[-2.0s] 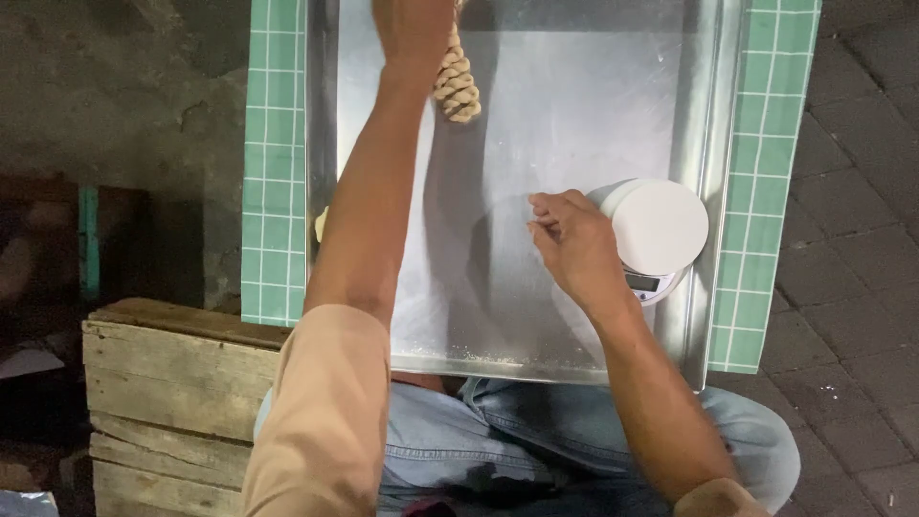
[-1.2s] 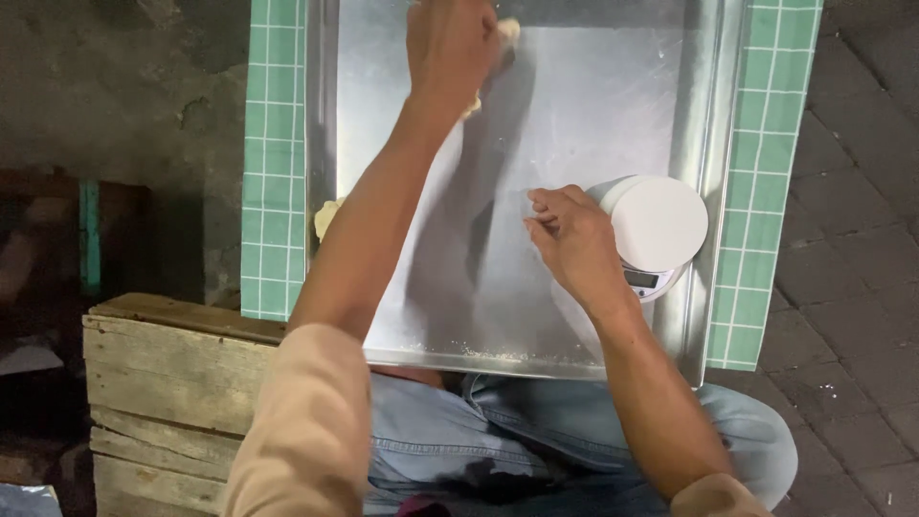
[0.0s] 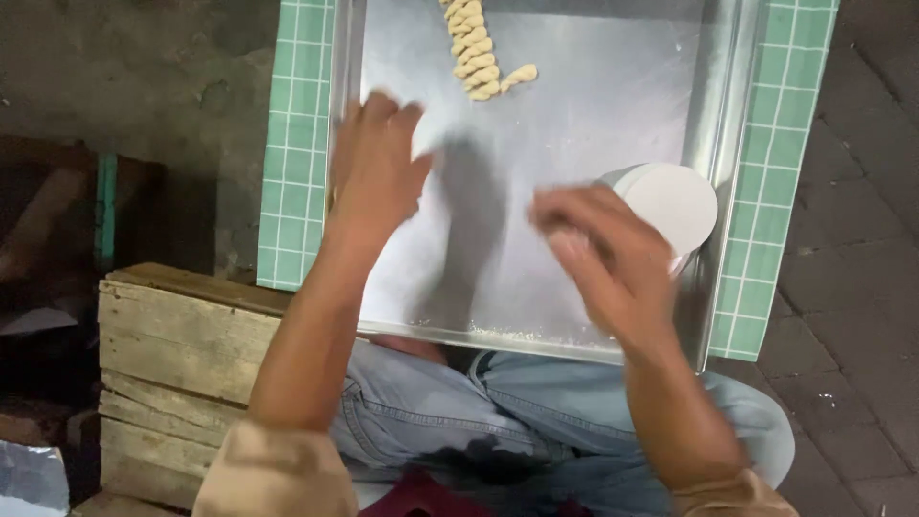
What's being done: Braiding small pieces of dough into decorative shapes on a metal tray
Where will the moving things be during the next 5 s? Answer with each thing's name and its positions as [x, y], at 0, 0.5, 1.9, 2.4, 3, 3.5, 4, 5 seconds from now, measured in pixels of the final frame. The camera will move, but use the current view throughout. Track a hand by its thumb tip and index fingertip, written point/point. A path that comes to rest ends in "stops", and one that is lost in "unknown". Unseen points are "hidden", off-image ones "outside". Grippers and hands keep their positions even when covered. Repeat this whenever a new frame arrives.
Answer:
large dough lump: [371, 187] [384, 186] [425, 178] [403, 172] [320, 196] [360, 194] [364, 182] [356, 190]
small dough portion: hidden hidden [474, 200] [594, 181] [649, 167] [666, 178] [419, 185] [479, 236]
left hand: [428, 156]/[420, 107] [393, 224]/[372, 158] [457, 219]/[470, 191] [416, 196]/[430, 184] [418, 220]/[409, 167] [387, 197]/[373, 159] [366, 200]/[353, 178] [461, 233]/[466, 215]
right hand: [559, 256]/[543, 214] [565, 465]/[575, 459] [472, 204]/[470, 196] [603, 198]/[611, 176] [677, 264]/[681, 241] [652, 184]/[670, 167] [426, 191]/[434, 177] [496, 231]/[487, 223]

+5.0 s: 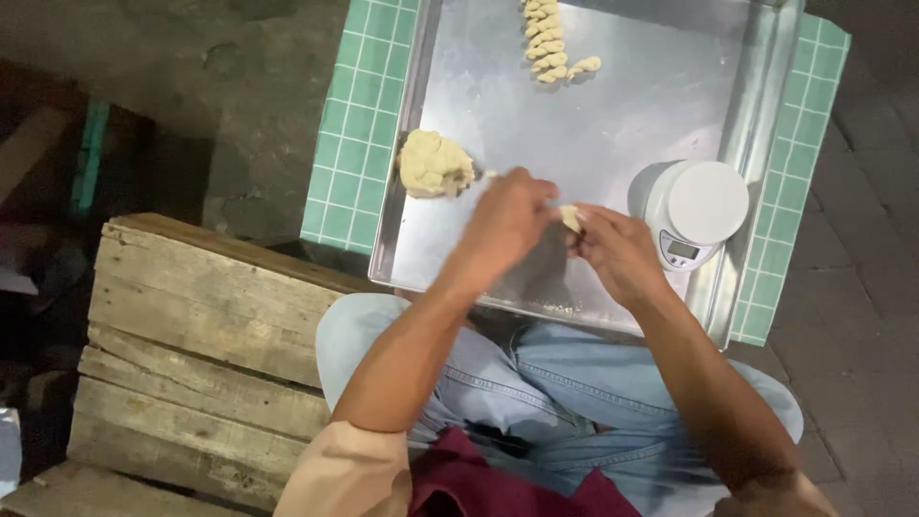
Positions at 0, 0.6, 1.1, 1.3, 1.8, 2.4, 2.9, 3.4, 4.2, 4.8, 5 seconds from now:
small dough portion: [569, 217] [588, 224] [606, 230] [609, 220] [613, 213] [625, 221] [622, 213] [635, 211] [616, 223] [638, 250] [627, 217]
left hand: [548, 214]/[553, 199] [581, 254]/[589, 250] [596, 239]/[603, 221] [602, 232]/[608, 200] [600, 215]/[599, 206] [615, 226]/[613, 209] [621, 220]/[616, 203] [624, 214]/[624, 203] [610, 209]/[608, 207] [637, 248]/[646, 223] [629, 228]/[629, 207]
right hand: [581, 215]/[568, 210] [606, 234]/[594, 226] [623, 226]/[615, 218] [625, 219]/[625, 220] [609, 227]/[623, 198] [628, 223]/[627, 223] [620, 223]/[625, 217] [625, 224]/[637, 204] [608, 230]/[622, 206] [631, 244]/[630, 244] [629, 219]/[620, 228]

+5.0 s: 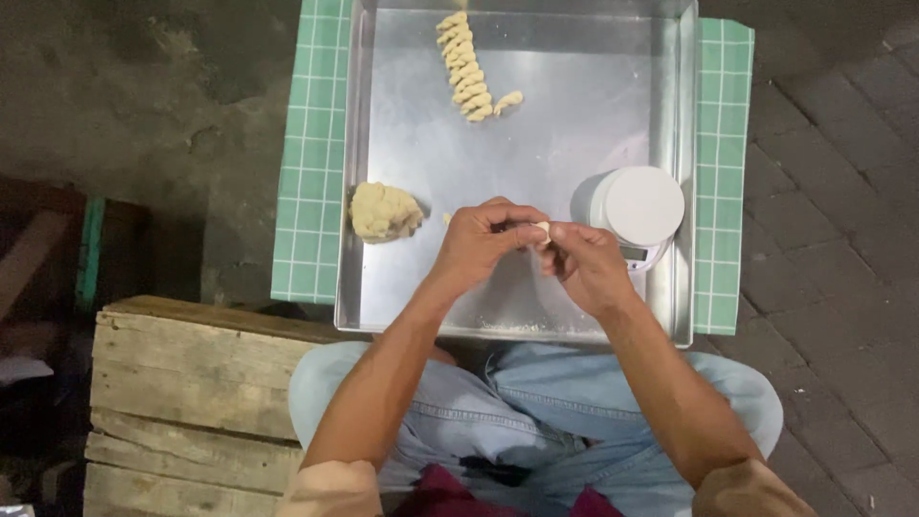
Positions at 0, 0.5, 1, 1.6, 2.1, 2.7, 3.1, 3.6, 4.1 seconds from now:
small dough portion: [543, 233] [546, 237] [543, 228] [548, 237] [536, 242] [538, 254] [539, 261] [541, 269] [553, 248]
tiny dough scrap: [447, 218] [447, 218] [447, 218] [447, 218] [447, 218] [447, 218] [447, 218] [475, 219] [511, 219]
left hand: [545, 242]/[544, 223] [534, 233]/[537, 231] [535, 235]/[533, 223] [533, 236]/[540, 234] [534, 226]/[537, 225] [514, 221]/[530, 227] [546, 262]/[519, 172] [446, 221]/[446, 217] [509, 226]/[509, 221]
right hand: [553, 234]/[548, 243] [541, 249]/[547, 222] [544, 242]/[547, 223] [541, 254]/[549, 227] [524, 244]/[542, 233] [515, 250]/[520, 176] [524, 265]/[500, 232] [546, 246]/[535, 227] [557, 227]/[543, 215]

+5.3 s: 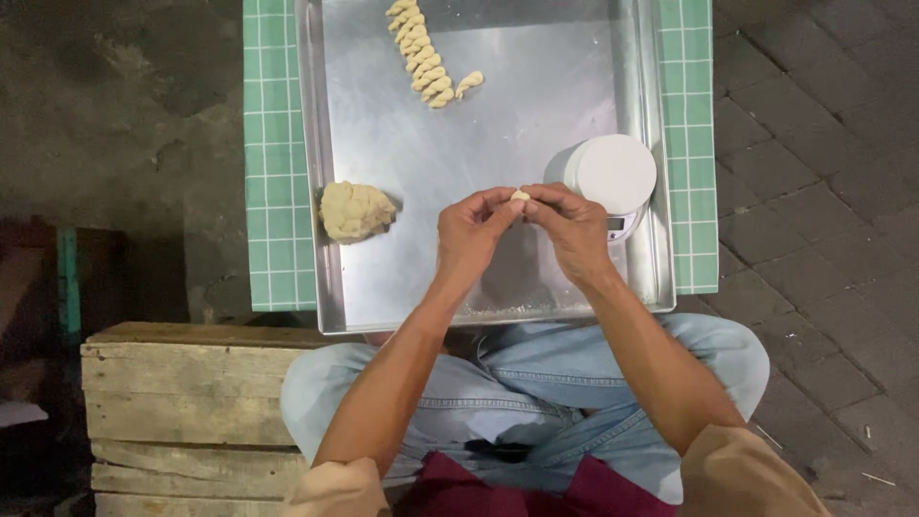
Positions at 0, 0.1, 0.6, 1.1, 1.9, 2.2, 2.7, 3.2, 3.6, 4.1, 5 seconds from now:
small dough portion: [520, 197] [520, 201] [518, 203] [521, 214] [534, 226] [523, 204] [531, 207] [535, 235] [526, 207] [529, 206] hidden
left hand: [523, 207]/[517, 193] [517, 203]/[514, 197] [508, 203]/[511, 201] [512, 209]/[513, 205] [529, 230]/[528, 204] [522, 206]/[517, 196] [516, 210]/[520, 208] [532, 243]/[535, 217] [526, 216]/[516, 199] [517, 209]/[522, 206] [544, 229]/[550, 248]
right hand: [525, 206]/[524, 190] [523, 210]/[523, 191] [524, 208]/[527, 193] [523, 216]/[527, 200] [543, 225]/[536, 216] [522, 221]/[528, 202] [529, 217]/[534, 196] [542, 240]/[542, 232] [538, 216]/[535, 203] [527, 217]/[532, 198] [537, 223]/[536, 159]

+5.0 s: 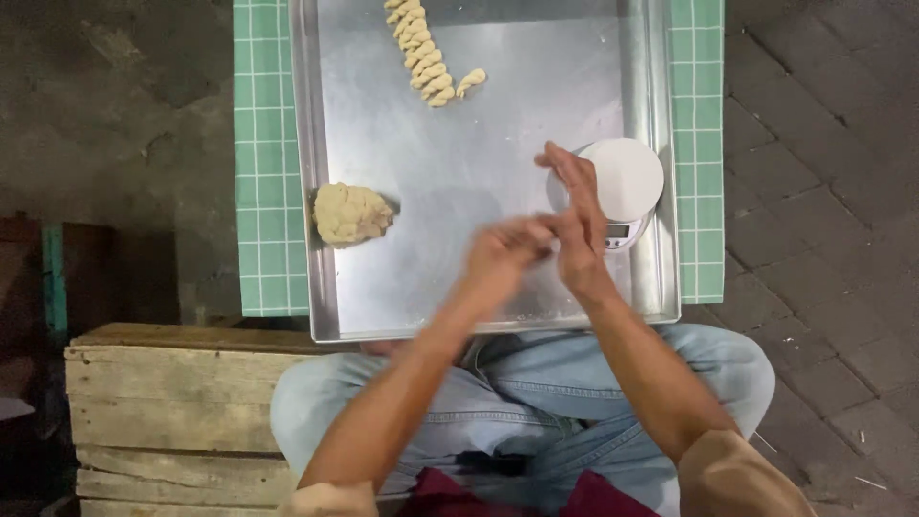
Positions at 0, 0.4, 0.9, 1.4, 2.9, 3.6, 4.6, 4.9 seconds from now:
small dough portion: hidden hidden [505, 237] hidden hidden hidden [492, 191] hidden
left hand: [548, 228]/[554, 247] [536, 241]/[523, 189] [331, 161]/[346, 128] [432, 244]/[428, 236] [495, 312]/[498, 319] [497, 307]/[500, 308] [493, 319]/[496, 326] [496, 318]/[497, 324]
right hand: [542, 225]/[541, 154] [520, 228]/[542, 170] [512, 218]/[492, 183] [467, 224]/[487, 172] [446, 108]/[486, 56] [460, 240]/[473, 187] unknown

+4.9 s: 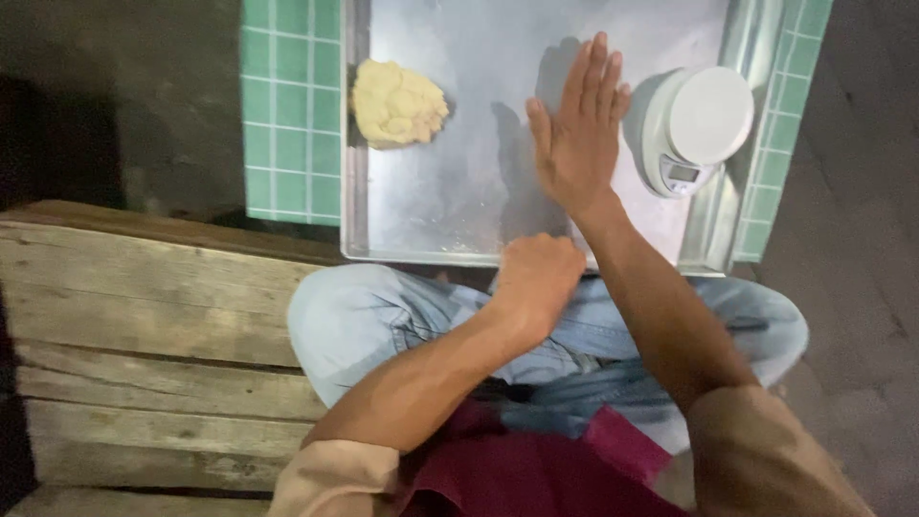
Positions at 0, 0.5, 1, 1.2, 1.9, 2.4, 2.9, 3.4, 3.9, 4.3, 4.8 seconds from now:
small dough portion: hidden hidden hidden hidden hidden hidden [524, 141] [524, 116] [530, 137] [537, 152] hidden
left hand: [549, 279]/[548, 286] [533, 272]/[521, 281] [529, 271]/[527, 282] [525, 268]/[525, 281] [531, 268]/[530, 273] [536, 266]/[536, 269] [501, 176]/[494, 163] [508, 129]/[510, 97] [515, 172]/[513, 122] [516, 166]/[521, 137] [526, 123]/[526, 93]
right hand: [534, 104]/[586, 51] [511, 113]/[560, 61] [519, 57]/[599, 2] [493, 150]/[559, 88] [517, 26]/outside [476, 160]/[501, 94] [553, 107]/[553, 49] [534, 125]/[534, 86] [526, 176]/[540, 121] [541, 171]/[547, 133] [541, 120]/[545, 72]

